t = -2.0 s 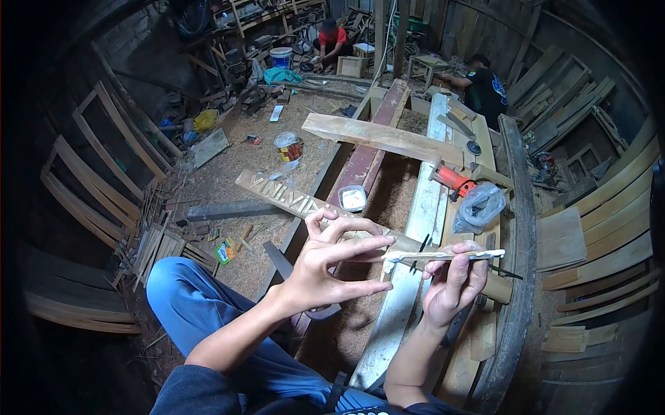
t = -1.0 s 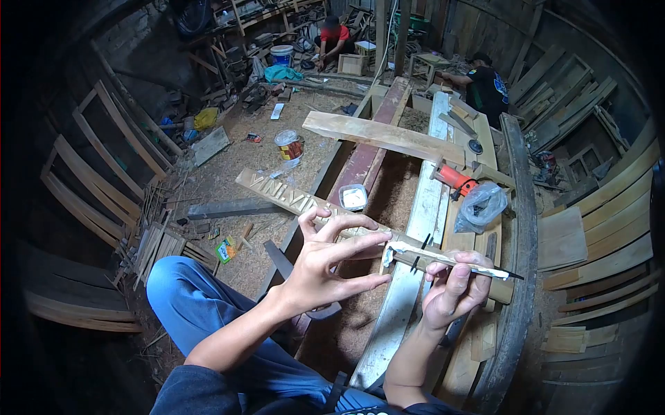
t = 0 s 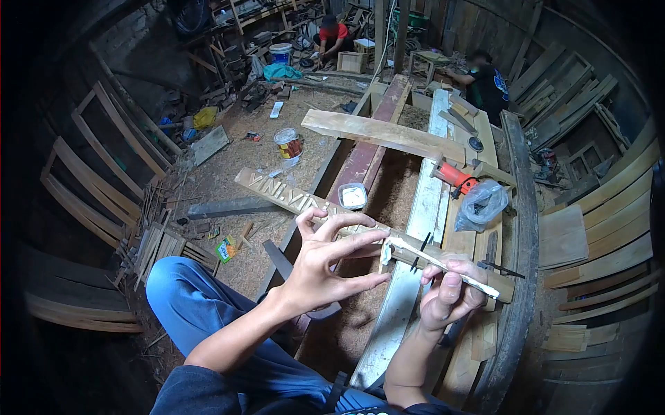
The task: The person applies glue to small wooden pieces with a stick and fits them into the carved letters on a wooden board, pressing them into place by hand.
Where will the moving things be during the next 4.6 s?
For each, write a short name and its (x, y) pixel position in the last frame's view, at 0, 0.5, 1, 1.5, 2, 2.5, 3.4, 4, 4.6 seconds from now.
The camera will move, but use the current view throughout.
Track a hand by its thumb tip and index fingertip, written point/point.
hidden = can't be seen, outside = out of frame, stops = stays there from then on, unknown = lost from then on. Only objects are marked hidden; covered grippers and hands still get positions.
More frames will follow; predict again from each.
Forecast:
left hand: (382, 278)/(382, 230) (381, 278)/(383, 229) (382, 277)/(385, 230) (382, 279)/(383, 230) (381, 278)/(383, 229) (381, 288)/(382, 231) (380, 289)/(378, 228) (379, 282)/(370, 222) (375, 284)/(365, 223)

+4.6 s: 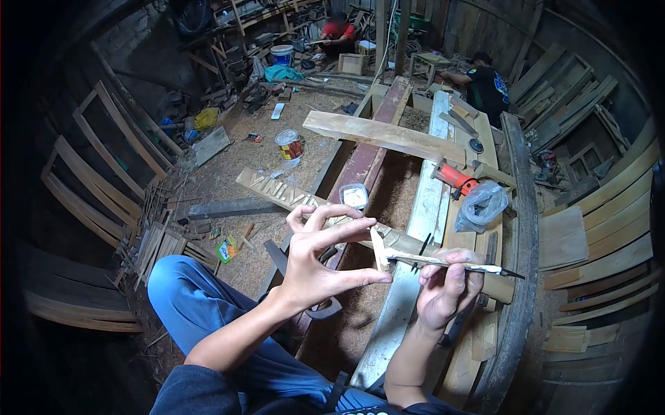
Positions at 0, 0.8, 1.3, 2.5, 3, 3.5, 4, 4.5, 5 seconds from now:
right hand: (454, 266)/(449, 255) (462, 269)/(456, 257) (465, 267)/(456, 256) (458, 251)/(449, 246) (457, 246)/(447, 244) (462, 249)/(452, 245) (456, 249)/(446, 244) (465, 256)/(454, 250) (458, 259)/(448, 252)

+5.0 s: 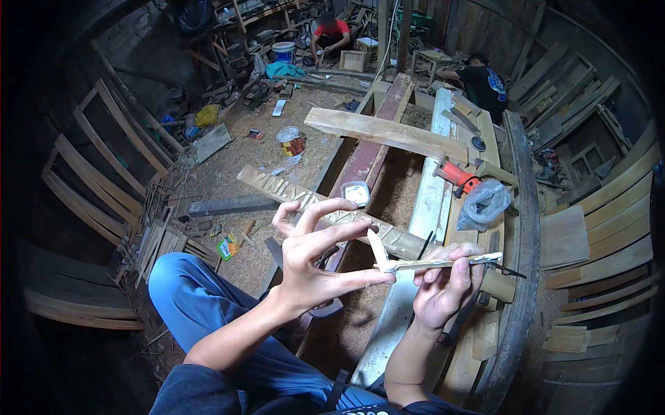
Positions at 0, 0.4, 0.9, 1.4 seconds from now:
small wooden piece: (377, 249) (381, 252) (384, 262) (375, 251)
left hand: (381, 276)/(364, 217) (385, 280)/(370, 219) (385, 291)/(377, 224) (382, 280)/(364, 212)

